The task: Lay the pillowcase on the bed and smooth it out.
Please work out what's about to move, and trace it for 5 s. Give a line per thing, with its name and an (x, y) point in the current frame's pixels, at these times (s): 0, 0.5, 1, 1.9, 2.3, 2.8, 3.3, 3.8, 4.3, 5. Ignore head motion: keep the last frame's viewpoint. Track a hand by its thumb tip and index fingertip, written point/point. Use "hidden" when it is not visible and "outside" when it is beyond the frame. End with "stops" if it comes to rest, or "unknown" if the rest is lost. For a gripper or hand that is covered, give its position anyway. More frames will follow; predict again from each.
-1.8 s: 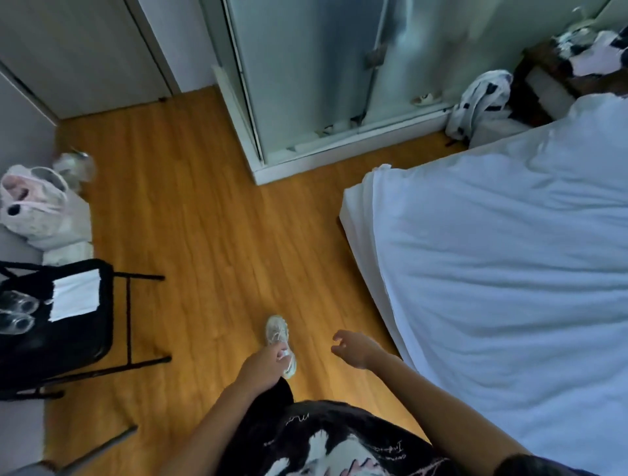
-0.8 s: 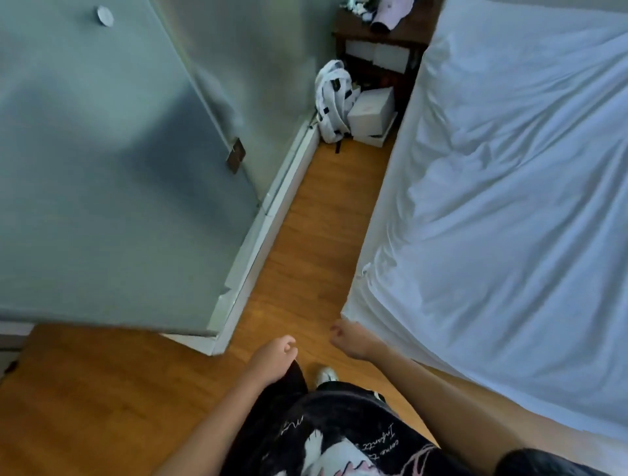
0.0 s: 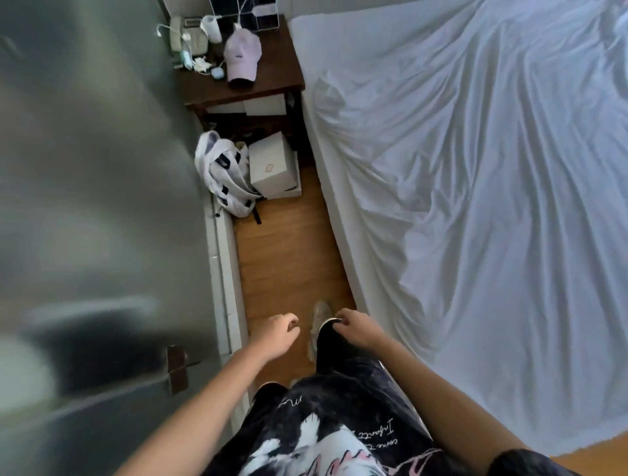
white bed sheet: (510, 211) (510, 211) (510, 211) (510, 211) (510, 211) (424, 107) (393, 95) (392, 100) (393, 86) (391, 87)
left hand: (299, 325)/(297, 316) (270, 183)/(271, 185) (290, 111)/(294, 117) (343, 78)/(343, 86) (352, 67)/(354, 74) (351, 78)/(357, 86) (338, 65)/(335, 59) (349, 51)/(347, 47) (363, 51)/(361, 38) (360, 35)/(363, 25)
right hand: (332, 325)/(336, 319) (310, 174)/(314, 178) (324, 113)/(329, 123) (372, 105)/(373, 115) (366, 105)/(366, 115) (357, 92)/(365, 94) (356, 86)/(364, 87) (353, 94)/(362, 95) (332, 53)/(338, 68) (334, 43)/(334, 46)

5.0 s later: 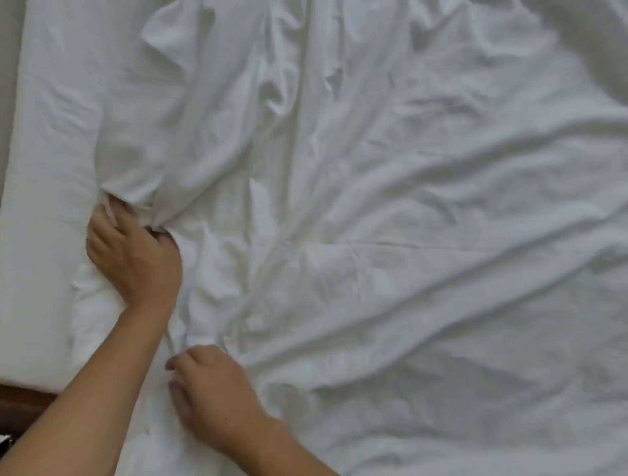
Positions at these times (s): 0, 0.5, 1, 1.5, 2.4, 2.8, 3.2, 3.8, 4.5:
white bed sheet: (373, 226) (504, 234) (615, 268) outside outside outside outside outside outside
left hand: (149, 231)/(110, 202) (585, 315)/(552, 279) (598, 303)/(551, 281) outside/(584, 295) outside outside outside outside outside
right hand: (185, 373)/(183, 360) outside outside outside outside outside outside outside outside

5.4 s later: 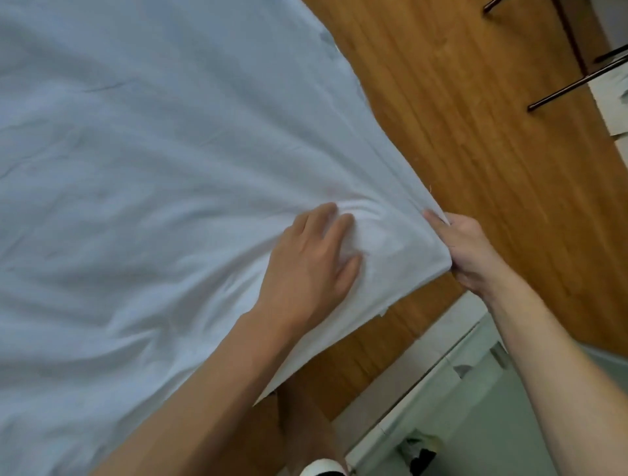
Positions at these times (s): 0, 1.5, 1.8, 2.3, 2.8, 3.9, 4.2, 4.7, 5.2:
white bed sheet: (177, 196) (164, 196) (170, 210) (192, 191) (85, 229) outside outside outside outside
left hand: (354, 253)/(343, 222) (378, 314)/(388, 305) (396, 362)/(401, 358) (343, 263)/(330, 212) (231, 275)/(236, 238) outside outside outside outside
right hand: (419, 208)/(409, 217) (517, 208)/(514, 184) (381, 177)/(379, 189) (433, 184)/(463, 203) (173, 183)/(163, 130) outside outside outside outside

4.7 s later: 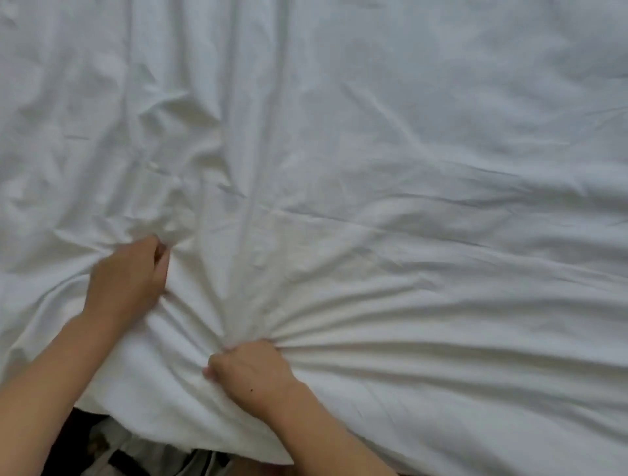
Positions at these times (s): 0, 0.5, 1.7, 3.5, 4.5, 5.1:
white bed sheet: (334, 216) (258, 212) (164, 186) (53, 82) outside outside
left hand: (166, 250)/(158, 263) (114, 201)/(87, 179) (53, 265)/(22, 244) outside outside outside
right hand: (206, 367)/(215, 362) (213, 271)/(218, 241) (100, 285)/(111, 278) outside outside outside

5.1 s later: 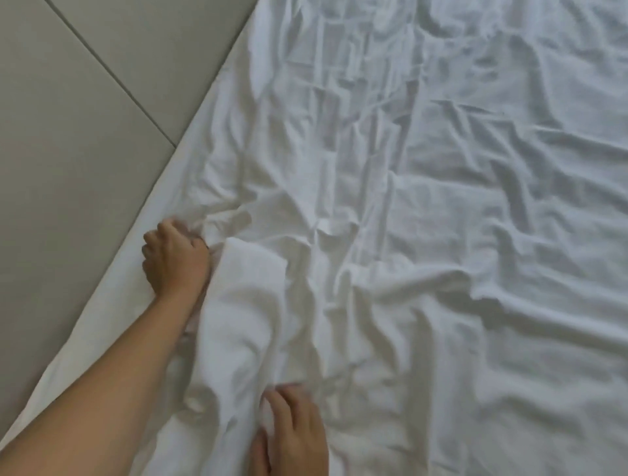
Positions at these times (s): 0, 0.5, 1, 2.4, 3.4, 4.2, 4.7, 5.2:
white bed sheet: (402, 236) (333, 291) (295, 313) (322, 347) (240, 400) (201, 448) (234, 421) (226, 452)
left hand: (189, 235)/(173, 232) (167, 369)/(154, 354) outside (104, 402)/(84, 443) outside outside outside outside
right hand: (255, 432)/(258, 391) (208, 333)/(196, 317) (191, 389)/(176, 395) outside/(182, 447) outside/(189, 440) outside outside outside

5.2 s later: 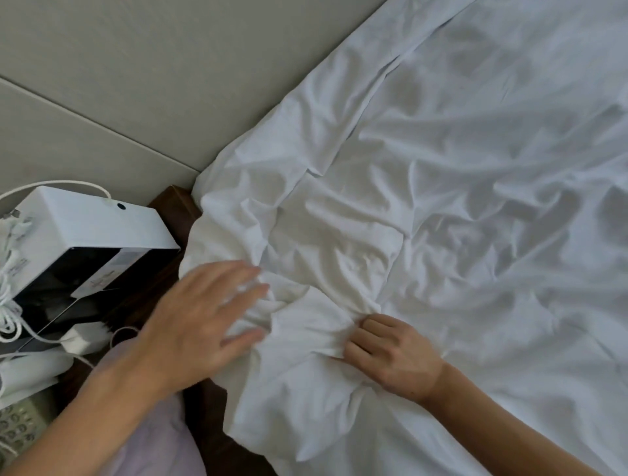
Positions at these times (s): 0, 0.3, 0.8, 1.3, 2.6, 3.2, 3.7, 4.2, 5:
white bed sheet: (432, 236) (430, 244) (416, 262) (413, 242) (447, 225) (457, 218) (500, 221) (503, 231) outside
left hand: (260, 318)/(256, 290) (190, 331)/(186, 343) (246, 332)/(224, 350) (143, 331)/(160, 303) (277, 235)/(225, 192) (274, 172)/(238, 153) (404, 87)/(413, 41) (468, 142)/(484, 103) outside
right hand: (348, 332)/(354, 348) (359, 333)/(362, 350) (325, 325)/(342, 330) (369, 272)/(367, 277) (368, 245)/(366, 210) (362, 234)/(375, 192) (310, 220)/(310, 193) outside outside

